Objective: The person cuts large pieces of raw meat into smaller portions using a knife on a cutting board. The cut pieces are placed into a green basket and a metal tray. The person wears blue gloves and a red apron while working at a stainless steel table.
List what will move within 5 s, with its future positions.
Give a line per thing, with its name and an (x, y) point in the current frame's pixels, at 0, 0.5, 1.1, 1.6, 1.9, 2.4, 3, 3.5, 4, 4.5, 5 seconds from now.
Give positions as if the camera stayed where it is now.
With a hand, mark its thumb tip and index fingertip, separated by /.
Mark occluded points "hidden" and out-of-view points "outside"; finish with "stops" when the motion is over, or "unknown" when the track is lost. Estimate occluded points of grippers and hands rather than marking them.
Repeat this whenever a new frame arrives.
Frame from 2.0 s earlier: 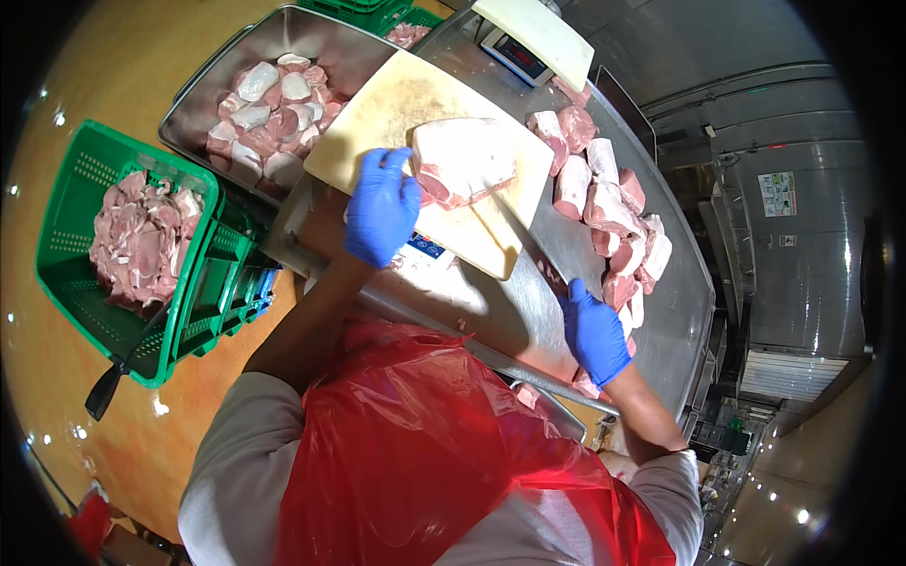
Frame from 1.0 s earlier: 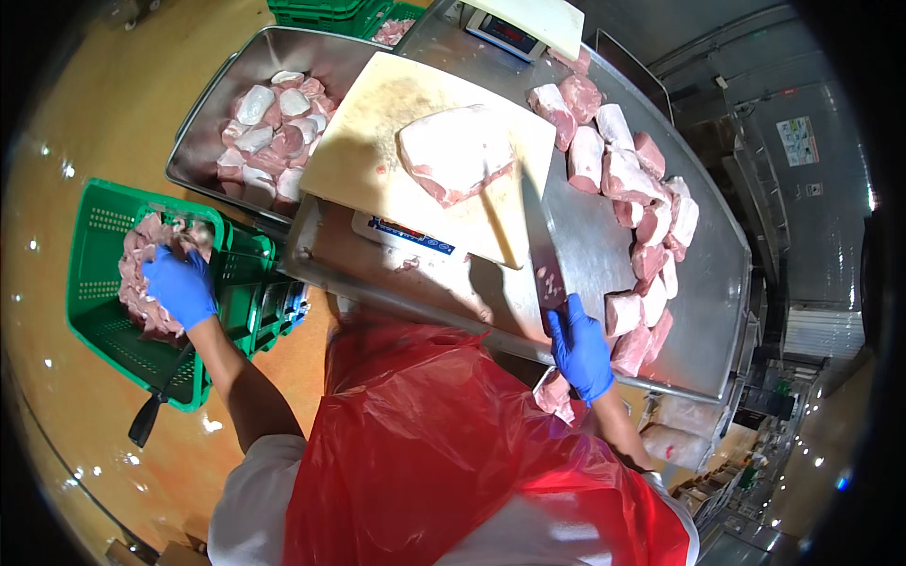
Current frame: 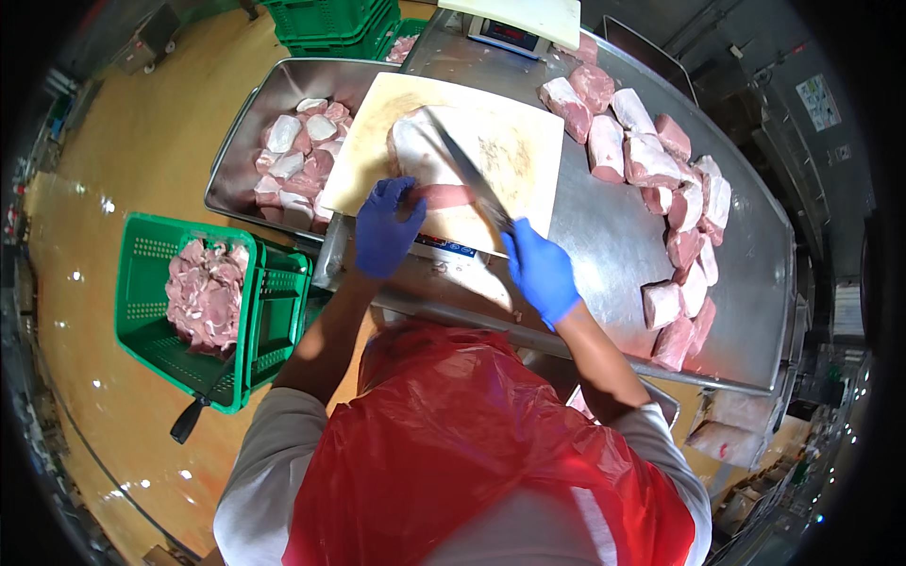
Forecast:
large black-handled knife: (484, 195) (484, 215) (423, 186) (595, 223) (595, 182) (486, 176) (530, 249) (452, 168) (486, 220) (578, 205) (512, 204)
thick pink pork slice: hidden hidden hidden hidden hidden hidden hidden (428, 179) (396, 188) (215, 290) (215, 290)
left hand: (418, 200)/(410, 186) (411, 206)/(404, 208) (419, 218)/(414, 205) (254, 247)/(230, 237) (477, 154)/(438, 110) (443, 198)/(429, 187) (434, 195)/(419, 197) (425, 187)/(398, 172) (382, 186)/(363, 176) (361, 177)/(345, 149) (421, 180)/(437, 131)
right hand: (507, 240)/(515, 232) (521, 239)/(518, 225) (472, 212)/(472, 198) (584, 264)/(581, 252) (575, 203)/(581, 175) (499, 216)/(509, 205) (569, 284)/(565, 266) (484, 216)/(486, 197) (529, 260)/(526, 244) (562, 250)/(576, 237) (523, 245)/(532, 235)

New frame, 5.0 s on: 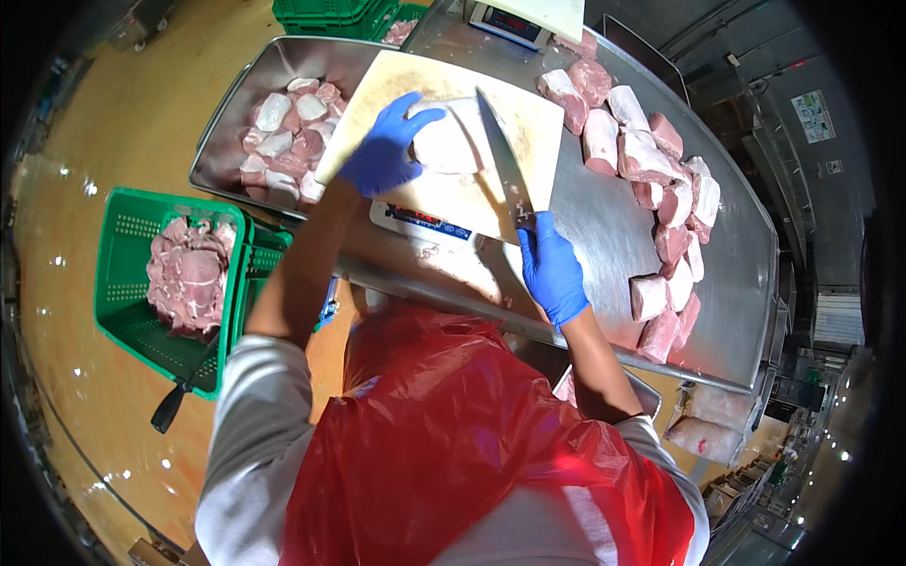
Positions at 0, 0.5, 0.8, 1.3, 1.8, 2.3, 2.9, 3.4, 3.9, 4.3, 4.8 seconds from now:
large black-handled knife: (512, 187) (416, 134) (541, 226) (437, 275) (520, 131) (484, 169) (474, 208) (470, 161) (477, 215) (565, 215) (510, 171)
thin pork slice: hidden hidden hidden hidden hidden hidden (427, 167) (439, 167) (383, 161) hidden hidden
left hand: (419, 159)/(439, 110) (382, 222)/(390, 214) (374, 203)/(376, 190) (284, 199)/(277, 171) (392, 124)/(396, 102) (407, 206)/(412, 173) (366, 186)/(368, 176) (427, 158)/(420, 158) (377, 160)/(366, 161) (288, 195)/(280, 183) (431, 173)/(444, 155)
right hand: (522, 228)/(531, 219) (447, 171)/(452, 155) (577, 255)/(572, 240) (492, 294)/(490, 273) (510, 131)/(507, 127) (488, 204)/(498, 198) (499, 246)/(502, 236) (492, 215)/(495, 203) (508, 255)/(510, 241) (562, 256)/(564, 259) (521, 215)/(528, 213)

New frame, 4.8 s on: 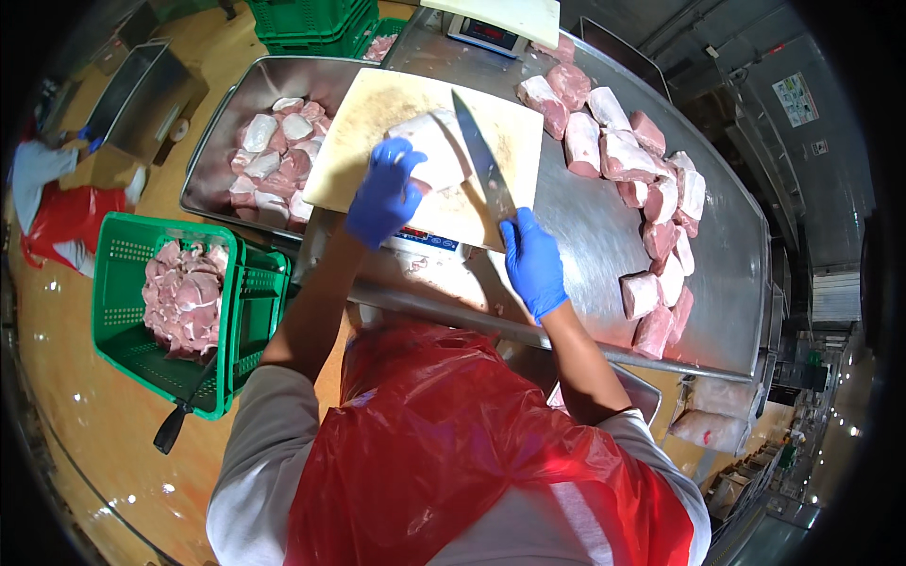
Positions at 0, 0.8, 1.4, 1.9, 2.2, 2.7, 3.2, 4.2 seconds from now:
large black-handled knife: (493, 181) (505, 256) (363, 289) (399, 149) (481, 234) (500, 202) (428, 185) (521, 171)
thin pork slice: hidden hidden hidden hidden (423, 195) (401, 185) hidden hidden
left hand: (415, 188)/(427, 169) (362, 211)/(358, 201) (195, 226)/(180, 211) (212, 233)/(199, 222) (302, 187)/(296, 173) (404, 187)/(396, 177) (378, 185)/(369, 170) (414, 113)/(415, 95)
right hand: (505, 223)/(512, 221) (539, 288)/(541, 279) (419, 297)/(417, 283) (439, 196)/(435, 182) (521, 272)/(516, 257) (510, 253)/(521, 241) (463, 226)/(463, 211) (511, 179)/(504, 171)

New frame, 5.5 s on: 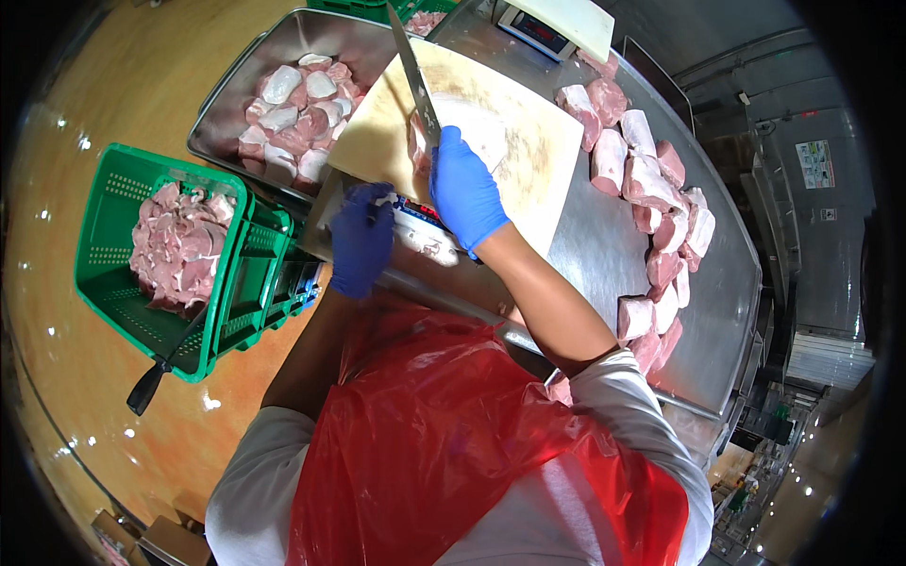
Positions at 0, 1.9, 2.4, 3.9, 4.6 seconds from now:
large black-handled knife: (426, 113) (496, 162) (492, 156) (452, 186) (453, 82)
broad fat-capped pork piece: (464, 139) (447, 139) (452, 143) (452, 143) (404, 71)
left hand: (387, 204)/(388, 187) (459, 100)/(460, 95) (401, 176)/(404, 161) (410, 184)/(399, 183) (203, 181)/(203, 172)
right hand: (434, 161)/(448, 152) (497, 167)/(488, 158) (495, 196)/(500, 194) (491, 222)/(488, 205) (455, 95)/(449, 83)

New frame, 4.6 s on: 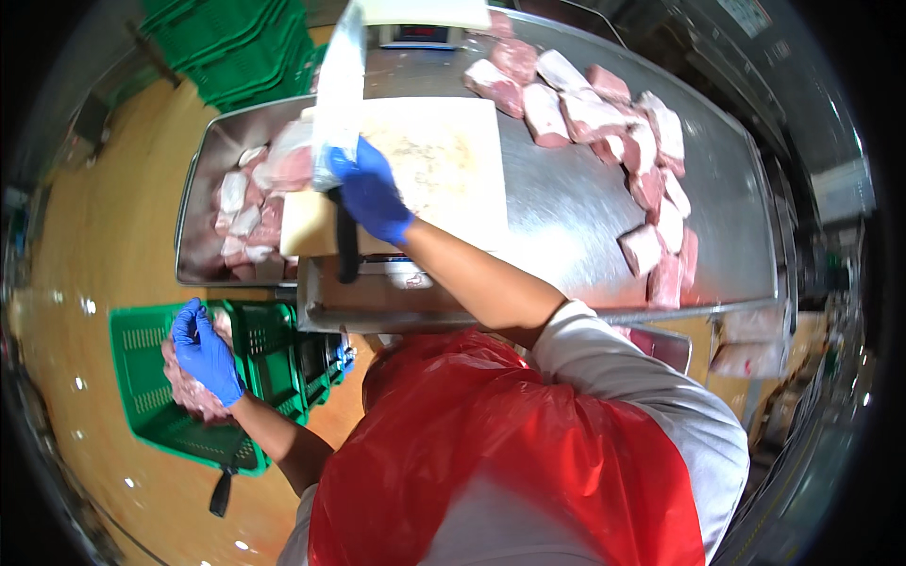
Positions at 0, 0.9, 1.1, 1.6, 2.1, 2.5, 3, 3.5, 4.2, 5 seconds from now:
large black-handled knife: (337, 141) (630, 431) (639, 419) (641, 299) (555, 212) (462, 135) (379, 197) (511, 235) (561, 237) (471, 199)
oblong pink pork piece: (640, 250) (644, 250) (629, 250) (551, 189) (398, 180) stops
left hand: (195, 314)/(191, 307) (644, 267)/(633, 225) (632, 258)/(619, 224) (539, 191)/(534, 183) (361, 198)/(361, 180) (382, 233)/(370, 217) (402, 244)/(388, 233) (374, 250)/(366, 247) (195, 349)/(188, 353) (383, 250)/(378, 228)
right hand: (343, 152)/(335, 143) (622, 432)/(616, 429) (629, 420)/(623, 418) (635, 309)/(633, 304) (549, 228)/(542, 221) (461, 150)/(456, 152) (417, 232)/(421, 214) (561, 255)/(554, 245) (569, 268)/(568, 264) (486, 239)/(489, 219)

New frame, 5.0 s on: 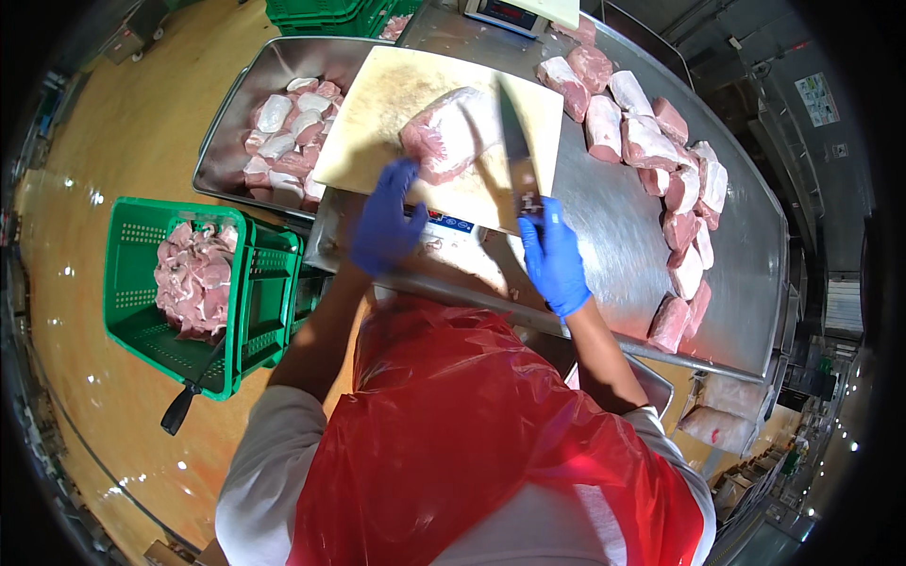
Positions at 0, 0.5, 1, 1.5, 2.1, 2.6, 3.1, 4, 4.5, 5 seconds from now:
large black-handled knife: (522, 177) (431, 151) (546, 181) (496, 186) (605, 184) (601, 194) (445, 162) (547, 171) (508, 75) (630, 355)
small pork trimming: hidden (430, 170) (458, 173) (445, 192) hidden hidden hidden hidden hidden hidden
left hand: (419, 202)/(421, 178) (380, 213)/(382, 201) (462, 197)/(464, 180) (440, 217)/(440, 202) (378, 130)/(362, 102) (467, 173)/(494, 157) (445, 202)/(440, 189) (172, 295)/(161, 287) (285, 172)/(287, 159) (619, 156)/(613, 130)
right hand: (525, 220)/(534, 202) (465, 184)/(470, 168) (567, 223)/(574, 213) (540, 205)/(529, 193) (591, 203)/(591, 206) (587, 227)/(591, 227) (476, 200)/(483, 187) (549, 171)/(536, 165) (505, 76)/(487, 71) (626, 358)/(620, 355)

